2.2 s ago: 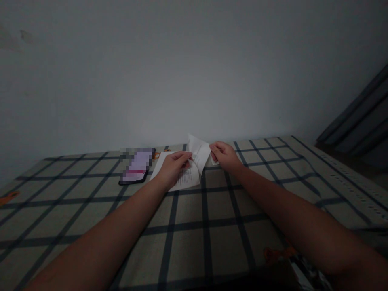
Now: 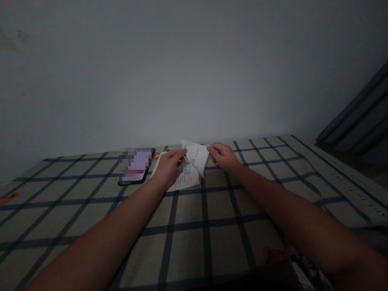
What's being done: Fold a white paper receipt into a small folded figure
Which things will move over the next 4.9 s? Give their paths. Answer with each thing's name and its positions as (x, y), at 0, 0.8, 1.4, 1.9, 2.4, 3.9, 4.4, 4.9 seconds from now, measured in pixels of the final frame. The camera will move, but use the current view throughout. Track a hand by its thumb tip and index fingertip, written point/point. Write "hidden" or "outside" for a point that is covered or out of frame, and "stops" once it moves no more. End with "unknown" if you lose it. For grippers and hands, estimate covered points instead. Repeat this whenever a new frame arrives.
white printed paper receipt: (196, 156) (195, 157) (195, 158) (193, 160) (191, 162) (194, 158) (196, 152) (198, 150)
left hand: (187, 151)/(186, 155) (184, 148)/(183, 153) (182, 147)/(182, 151) (181, 146)/(179, 153) (175, 148)/(173, 155) (196, 162)/(195, 163) (194, 158)/(190, 164) (195, 158)/(193, 165)
right hand: (207, 148)/(213, 158) (207, 150)/(212, 159) (207, 150)/(213, 160) (206, 152)/(212, 162) (205, 154)/(210, 163) (203, 155)/(210, 165) (206, 151)/(213, 162) (207, 149)/(213, 158)

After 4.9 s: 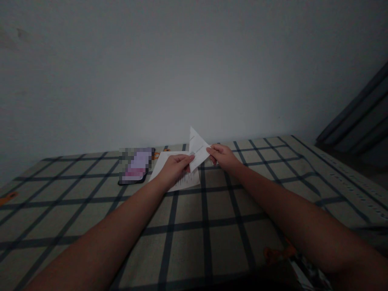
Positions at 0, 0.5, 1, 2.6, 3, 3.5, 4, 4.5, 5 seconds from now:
white printed paper receipt: (198, 150) (201, 146) (203, 144) (200, 166) (202, 165) (198, 160) (199, 160) (199, 161) (201, 156)
right hand: (207, 149)/(213, 158) (209, 146)/(214, 156) (211, 144)/(216, 154) (205, 150)/(208, 157) (204, 154)/(205, 153) (202, 160)/(201, 158) (203, 159)/(202, 159) (202, 161)/(202, 159) (208, 154)/(209, 153)

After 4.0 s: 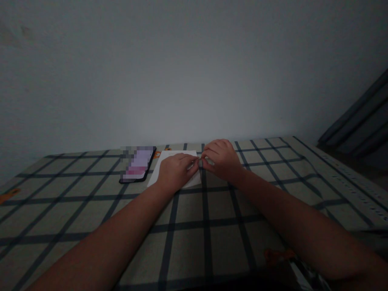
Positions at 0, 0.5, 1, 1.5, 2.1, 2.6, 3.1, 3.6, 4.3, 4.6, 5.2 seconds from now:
white printed paper receipt: (200, 160) (200, 161) (202, 156) (199, 153) (199, 159) (200, 161) (200, 158) (200, 156) (198, 147) (199, 152) (200, 174)
left hand: (198, 163)/(198, 160) (199, 164)/(197, 162) (196, 162)/(195, 159) (191, 158)/(191, 156) (196, 162)/(196, 158) (198, 163)/(198, 161) (197, 162)/(198, 159) (192, 158)/(193, 157) (178, 151)/(176, 150) (187, 150)/(187, 149) (196, 160)/(196, 166)
right hand: (204, 159)/(204, 158) (203, 160)/(204, 159) (209, 153)/(210, 153) (222, 143)/(222, 144) (201, 162)/(202, 161) (201, 162)/(206, 164) (203, 161)/(207, 162) (206, 157)/(209, 158) (213, 151)/(215, 153) (210, 148)/(211, 151) (203, 158)/(205, 162)

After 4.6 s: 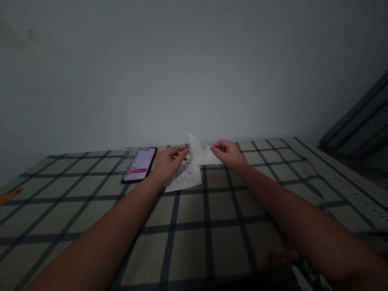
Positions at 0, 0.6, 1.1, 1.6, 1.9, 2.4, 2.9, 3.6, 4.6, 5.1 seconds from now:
white printed paper receipt: (201, 153) (201, 174) (202, 181) (202, 183) (201, 183) (201, 179) (201, 175) (191, 180) (189, 185) (191, 179)
left hand: (188, 150)/(189, 149) (198, 160)/(197, 167) (202, 164)/(202, 170) (202, 167)/(202, 173) (202, 167)/(202, 172) (202, 170)/(202, 173) (202, 166)/(203, 169) (198, 172)/(195, 176) (195, 177)/(194, 182) (197, 169)/(197, 172)
right hand: (211, 149)/(213, 151) (204, 159)/(206, 163) (203, 159)/(205, 163) (202, 161)/(207, 164) (202, 160)/(206, 164) (203, 154)/(208, 160) (203, 157)/(207, 161) (204, 175)/(201, 175) (208, 170)/(207, 171) (206, 155)/(207, 162)

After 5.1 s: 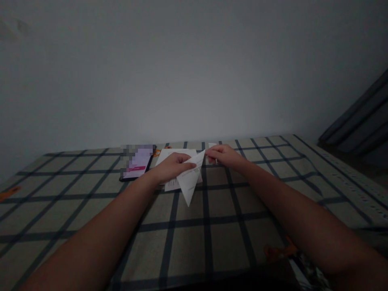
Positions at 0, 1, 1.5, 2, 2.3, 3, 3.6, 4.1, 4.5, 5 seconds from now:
white printed paper receipt: (190, 176) (194, 181) (196, 170) (197, 168) (196, 166) (191, 161) (183, 152) (187, 158) (188, 158) (190, 161)
left hand: (196, 166)/(196, 170) (202, 170)/(195, 176) (198, 157)/(198, 158) (198, 156)/(195, 161) (196, 154)/(193, 160) (189, 150)/(187, 153) (176, 141)/(175, 145) (189, 147)/(187, 148) (183, 145)/(190, 148) (187, 148)/(193, 150)
right hand: (206, 153)/(207, 160) (204, 150)/(207, 156) (200, 162)/(202, 165) (202, 159)/(205, 163) (202, 160)/(205, 163) (205, 159)/(206, 162) (209, 148)/(209, 154) (205, 154)/(206, 158) (204, 153)/(205, 151) (199, 173)/(195, 156)

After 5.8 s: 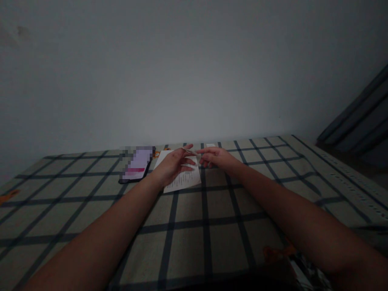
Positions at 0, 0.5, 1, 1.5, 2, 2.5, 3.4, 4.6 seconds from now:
left hand: (185, 149)/(193, 147) (187, 150)/(196, 148) (185, 161)/(195, 151) (194, 159)/(196, 153) (191, 160)/(193, 152) (188, 157)/(191, 151) (192, 152)/(194, 149) (195, 156)/(195, 153)
right hand: (202, 158)/(196, 154) (201, 159)/(195, 154) (206, 146)/(204, 155) (209, 149)/(213, 156) (209, 154)/(205, 138) (202, 158)/(201, 158) (202, 153)/(207, 160) (202, 154)/(202, 152)

